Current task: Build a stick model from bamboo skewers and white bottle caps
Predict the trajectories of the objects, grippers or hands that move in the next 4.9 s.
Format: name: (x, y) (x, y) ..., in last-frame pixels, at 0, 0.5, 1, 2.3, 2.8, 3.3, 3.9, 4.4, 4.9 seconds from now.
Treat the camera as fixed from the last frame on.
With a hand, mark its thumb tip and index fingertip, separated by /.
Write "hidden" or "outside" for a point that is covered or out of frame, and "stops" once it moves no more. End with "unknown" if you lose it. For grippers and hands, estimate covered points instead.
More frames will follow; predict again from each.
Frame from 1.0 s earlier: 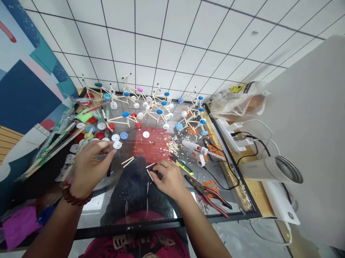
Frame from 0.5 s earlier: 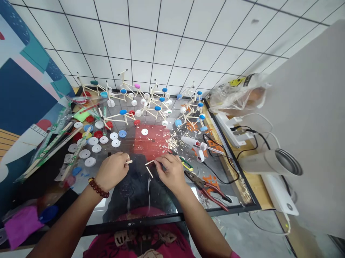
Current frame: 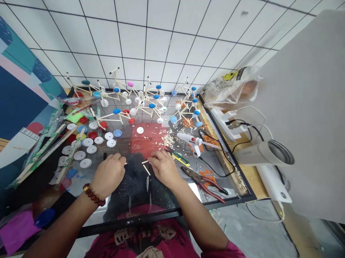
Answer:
short bamboo piece: (125, 163) (129, 155) (124, 154) (120, 156) stops
short bamboo piece: (145, 162) (142, 161) (150, 159) (140, 166) (139, 165) (142, 172) (136, 167) (135, 163) (137, 167)
short bamboo piece: (147, 170) (147, 170) (147, 170) hidden hidden hidden hidden (152, 161) (141, 175)
left hand: (120, 165)/(123, 168) (133, 158)/(132, 155) (129, 161)/(130, 152) (143, 166)/(143, 165) (145, 168)/(144, 173) (147, 176)/(147, 179) (138, 163)/(141, 164) (138, 162)/(139, 157) (140, 166)/(141, 166)
right hand: (151, 162)/(147, 161) (148, 164)/(145, 163) (154, 161)/(151, 161) (143, 172)/(144, 174) (140, 174)/(146, 173) (146, 169)/(145, 168) (143, 172)/(143, 170) (150, 163)/(152, 167) (143, 170)/(140, 168)

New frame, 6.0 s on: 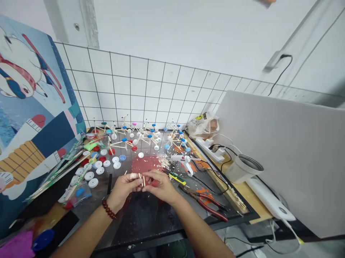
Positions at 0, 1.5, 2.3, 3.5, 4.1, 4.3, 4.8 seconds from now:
red-handled pliers: (202, 199) (202, 199) (202, 199) (179, 184) (197, 196) stops
short bamboo piece: (140, 178) (146, 179) (140, 176) (143, 182) (138, 187) stops
short bamboo piece: (144, 181) (143, 193) stops
left hand: (144, 180)/(144, 179) (143, 179)/(146, 178) (143, 178)/(143, 176) (146, 182)/(150, 184) (135, 180)/(135, 183) (131, 173)/(131, 175) (52, 177)/(52, 179)
right hand: (142, 191)/(142, 175) (150, 172)/(151, 179) (144, 180)/(146, 186) (180, 201)/(180, 199) (196, 205)/(200, 207) (197, 202)/(200, 205) (197, 204)/(199, 201)

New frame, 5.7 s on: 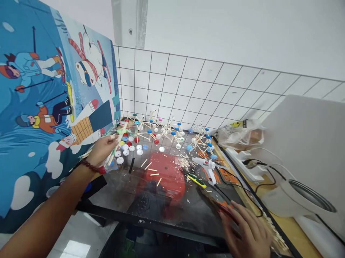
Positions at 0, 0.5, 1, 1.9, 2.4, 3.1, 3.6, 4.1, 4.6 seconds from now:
long bamboo stick: hidden (160, 192) (169, 196) (152, 179) (140, 167) (156, 174) (138, 153) (143, 160) (162, 173)
long bamboo stick: hidden (161, 192) (171, 197) (153, 179) (141, 167) (157, 176) (139, 154) (144, 161) (164, 177)
clear and green plastic wrapper: (111, 147) (164, 220) (169, 232) (184, 163) hidden hidden (130, 181) (130, 181) (128, 175)
short bamboo piece: (159, 182) (159, 182) (159, 182) (159, 182) (159, 182) (159, 182) (158, 181) (155, 174) (153, 168)
left hand: (120, 143)/(122, 141) (161, 187)/(162, 177) (176, 202)/(184, 215) unknown
right hand: (220, 215)/(224, 207) (160, 227)/(149, 236) (168, 238)/(156, 250) (199, 179)/(191, 177) unknown

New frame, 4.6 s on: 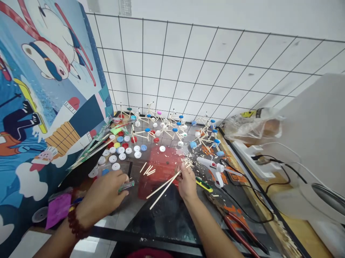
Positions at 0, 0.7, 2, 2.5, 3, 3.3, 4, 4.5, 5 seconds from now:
long bamboo stick: (163, 185) (169, 182) (167, 179) (170, 180) (127, 180) (128, 183) (160, 179) (160, 182) (163, 189)
long bamboo stick: (165, 189) (171, 184) (169, 181) (173, 183) (128, 180) (130, 183) (161, 181) (163, 182) (169, 190)
clear and green plastic wrapper: (125, 186) (108, 192) stops
left hand: (126, 188)/(127, 187) (143, 173)/(149, 171) (147, 171)/(151, 166) (172, 193)/(176, 211) (132, 176)/(137, 182) (136, 179)/(142, 183) (169, 177)/(171, 182) (153, 169)/(155, 168) (146, 169)/(146, 170)
right hand: (183, 162)/(179, 171) (170, 166)/(169, 177) (169, 169)/(170, 177) (171, 173)/(167, 181) (156, 172)/(153, 173) (157, 168)/(155, 170) (168, 163)/(166, 162) (164, 166)/(165, 164) (164, 172)/(167, 162)

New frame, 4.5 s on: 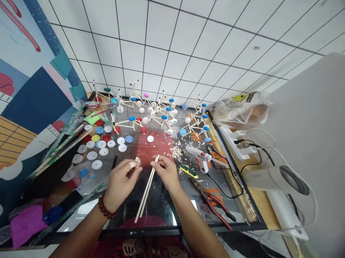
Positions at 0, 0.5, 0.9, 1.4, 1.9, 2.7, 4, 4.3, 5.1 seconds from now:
long bamboo stick: (146, 190) (148, 193) (147, 198) stops
long bamboo stick: (149, 188) (155, 193) (164, 199) stops
short bamboo piece: (136, 160) (135, 163) (135, 163) (136, 166) (135, 164) (146, 174) (148, 175) (149, 176) (143, 171)
short bamboo piece: (136, 164) (136, 164) (136, 164) (137, 167) (137, 166) (147, 175) (149, 175) (150, 177) (144, 171)
left hand: (139, 168)/(141, 166) (132, 165)/(132, 166) (131, 165)/(133, 167) (131, 168)/(133, 169) (132, 167)/(133, 168) (148, 176)/(145, 176) (153, 176)/(153, 181) (153, 177)/(153, 184) (147, 171)/(150, 173)
right hand: (151, 163)/(152, 158) (151, 166)/(155, 154) (152, 165)/(156, 152) (155, 162)/(157, 152) (153, 164)/(152, 158) (149, 171)/(144, 167) (150, 170)/(145, 168) (150, 170)/(147, 169) (146, 180)/(149, 158)

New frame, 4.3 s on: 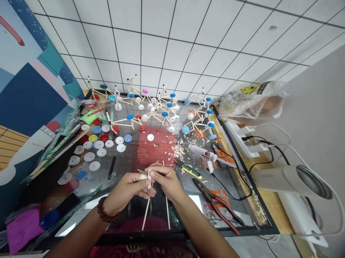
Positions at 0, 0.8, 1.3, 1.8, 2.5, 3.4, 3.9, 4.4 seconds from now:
red-handled pliers: (215, 202) (215, 202) (215, 202) (215, 202) (215, 202) (208, 196) (233, 241) (185, 196)
short bamboo piece: (149, 178) (141, 173) (146, 180) (148, 182) (147, 189) (144, 179) (150, 191) (149, 205)
short bamboo piece: (150, 179) (142, 173) (147, 180) (149, 182) (148, 193) hidden hidden hidden
left hand: (152, 179)/(153, 187) (146, 174)/(149, 175) (152, 182)/(153, 186) (153, 180)/(154, 186) (156, 183)/(156, 185) (151, 183)/(152, 178) (157, 197)/(159, 190) (154, 208)/(156, 204)
right hand: (149, 173)/(146, 171) (146, 183)/(148, 160) (148, 180)/(143, 171) (153, 173)/(147, 167) (150, 176)/(149, 176) (209, 207)/(214, 208) outside/(229, 245) (184, 214)/(184, 196)

